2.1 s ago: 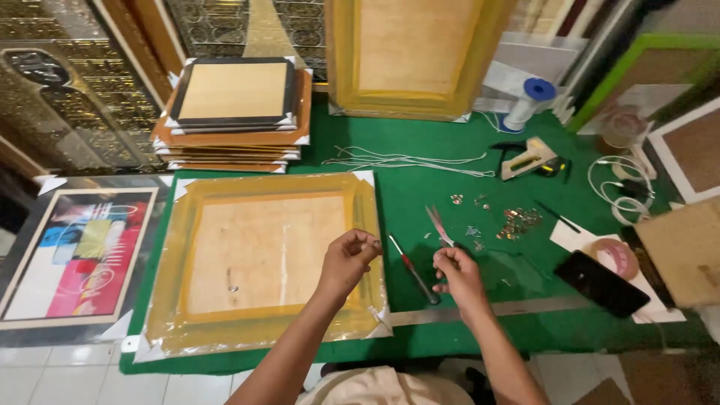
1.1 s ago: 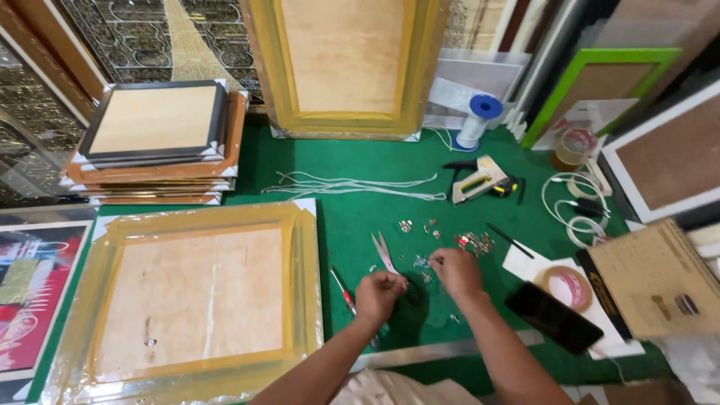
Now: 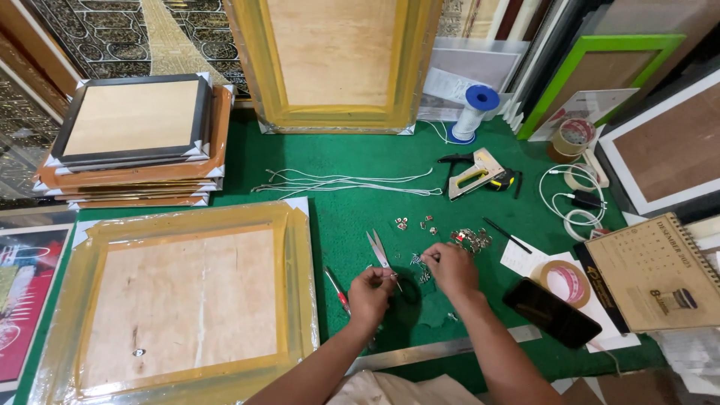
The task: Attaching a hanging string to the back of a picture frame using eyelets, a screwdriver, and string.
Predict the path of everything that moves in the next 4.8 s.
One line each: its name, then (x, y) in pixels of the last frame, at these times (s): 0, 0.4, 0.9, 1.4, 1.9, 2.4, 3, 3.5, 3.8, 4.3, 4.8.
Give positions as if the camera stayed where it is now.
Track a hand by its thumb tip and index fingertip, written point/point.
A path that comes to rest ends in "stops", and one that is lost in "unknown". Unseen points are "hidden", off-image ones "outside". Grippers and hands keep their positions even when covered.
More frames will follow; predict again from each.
small metal eyelet hanger: (394, 278) (369, 275) (244, 295) (196, 287) (179, 277) (168, 278) (189, 273) (196, 271) (194, 272) (200, 273) (201, 273)
small screw: (421, 260) (379, 274) (253, 292) (214, 279) (194, 270) (193, 270) (198, 269) (201, 269) (204, 268) stops
left hand: (393, 276)/(393, 276) (367, 279)/(367, 277) (242, 297)/(245, 298) (196, 293)/(192, 283) (178, 283)/(179, 279) (172, 288)/(167, 289) (188, 281)/(184, 278) (192, 283)/(190, 278) (196, 280)/(190, 280) (201, 283)/(199, 278) (201, 283)/(197, 278)
right hand: (423, 257)/(426, 259) (379, 276)/(382, 275) (256, 296)/(259, 298) (215, 281)/(218, 278) (196, 275)/(198, 273) (198, 274)/(202, 275) (200, 275)/(200, 268) (212, 266)/(210, 261) (217, 270)/(216, 266) (216, 272)/(217, 273) (222, 272)/(225, 269)

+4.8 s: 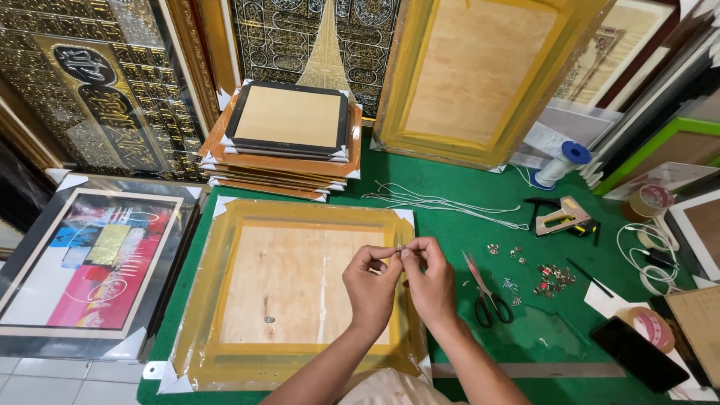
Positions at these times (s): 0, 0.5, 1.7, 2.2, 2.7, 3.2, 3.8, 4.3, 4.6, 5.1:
dark screwdriver handle: hidden hidden (327, 297) (301, 371) outside (298, 396) (232, 386) outside outside outside
screwdriver shaft with red collar: hidden hidden (309, 281) (269, 352) (276, 402) (250, 383) (241, 351) (298, 329) (298, 287) (236, 323)
small metal eyelet hanger: (398, 249) (405, 263) (235, 327) (207, 370) (237, 404) (248, 367) (229, 343) (223, 354) (197, 351) (184, 343)
small screw: (399, 247) (405, 263) (236, 326) (209, 369) (239, 404) (250, 366) (232, 342) (225, 352) (199, 349) (187, 342)
left hand: (396, 257)/(396, 252) (400, 268)/(403, 263) (231, 330)/(234, 323) (204, 375)/(205, 365) outside (239, 370)/(247, 367) (224, 347)/(232, 345) (216, 361)/(219, 359) (186, 356)/(194, 356) (175, 351)/(184, 346)
right hand: (409, 251)/(409, 250) (428, 250)/(424, 250) (318, 297)/(322, 281) (294, 386)/(295, 351) outside/(305, 404) (283, 399)/(290, 390) (240, 361)/(263, 336) (313, 315)/(304, 319) (296, 312)/(297, 290) (216, 347)/(252, 308)

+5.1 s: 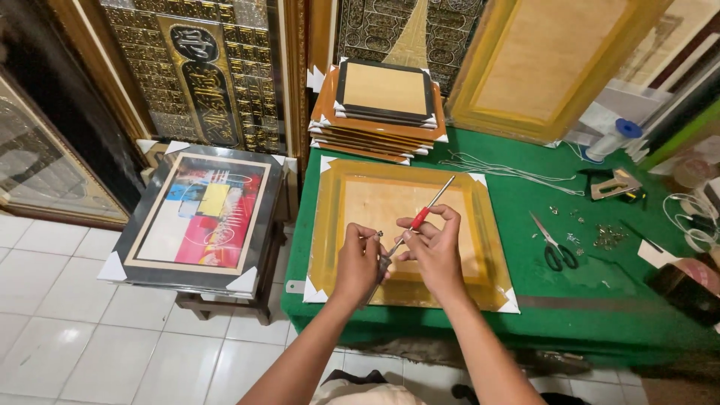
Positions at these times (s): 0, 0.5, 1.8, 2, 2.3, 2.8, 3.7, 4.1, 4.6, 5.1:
dark screwdriver handle: (377, 277) (380, 269) (452, 273) (455, 274) (450, 281) (439, 284) (418, 281) (411, 281) stops
screwdriver shaft with red collar: (420, 218) (396, 241) (412, 264) (416, 270) (413, 281) (407, 286) (400, 286) stops
small metal eyelet hanger: (378, 234) (378, 232) (386, 280) (387, 286) stops
small screw: (380, 233) (380, 231) (388, 280) (388, 286) stops
left hand: (374, 238)/(375, 238) (374, 237)/(374, 236) (384, 283)/(384, 279) (385, 288)/(386, 284) (385, 290)/(387, 285) (386, 290)/(387, 285) (387, 289)/(390, 286) (387, 291)/(391, 285) (384, 281)/(386, 283) (386, 296)/(393, 282)
right hand: (407, 235)/(430, 209) (392, 244)/(388, 231) (451, 282)/(445, 264) (454, 282)/(447, 264) (449, 292)/(438, 277) (440, 293)/(432, 277) (430, 287)/(413, 283) (423, 284)/(410, 287) stops

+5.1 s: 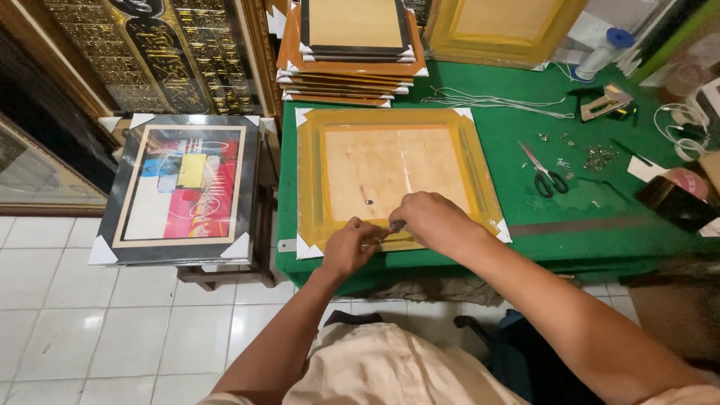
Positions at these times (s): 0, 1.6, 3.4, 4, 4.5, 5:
left hand: (377, 248)/(383, 234) (376, 250)/(371, 237) (422, 306)/(412, 294) (378, 251)/(375, 236) (378, 250)/(370, 241) (380, 247)/(379, 237)
right hand: (410, 227)/(401, 233) (408, 221)/(401, 228) (426, 218)/(390, 227) (406, 224)/(397, 227) stops

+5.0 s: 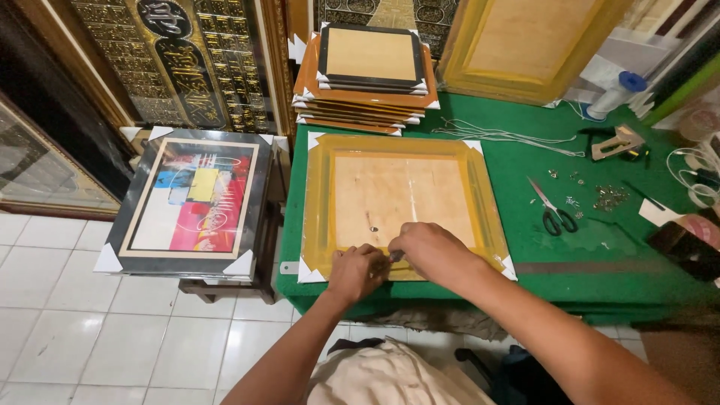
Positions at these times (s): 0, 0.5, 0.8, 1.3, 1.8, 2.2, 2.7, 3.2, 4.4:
dark screwdriver handle: (396, 255) (399, 254) (399, 259) (403, 262) (405, 268) (404, 264) (400, 263) (399, 268) (404, 260)
right hand: (408, 258)/(403, 262) (409, 257)/(402, 261) (409, 262)/(402, 265) (402, 254)/(424, 255) (413, 268)/(407, 272) (407, 256)/(421, 245) (402, 250)/(413, 259) (412, 264)/(401, 271) (412, 265)/(396, 252)

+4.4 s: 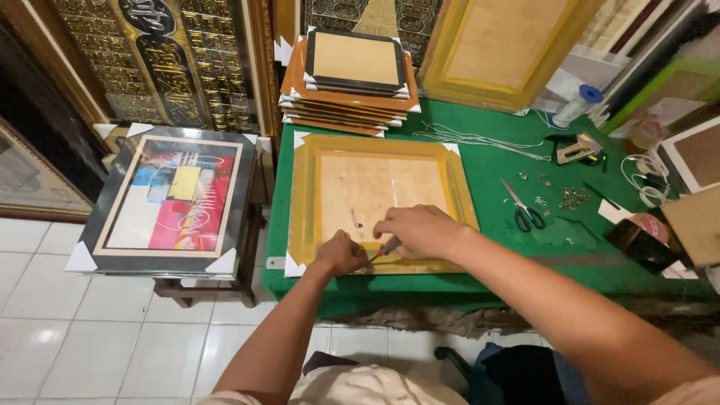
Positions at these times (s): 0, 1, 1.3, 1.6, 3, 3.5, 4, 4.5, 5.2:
right hand: (399, 248)/(384, 237) (383, 238)/(387, 249) (385, 238)/(391, 225) (403, 238)/(386, 241) (390, 240)/(374, 229) (386, 246)/(396, 248) (390, 244)/(385, 249) (392, 241)/(373, 228) (398, 242)/(386, 228)

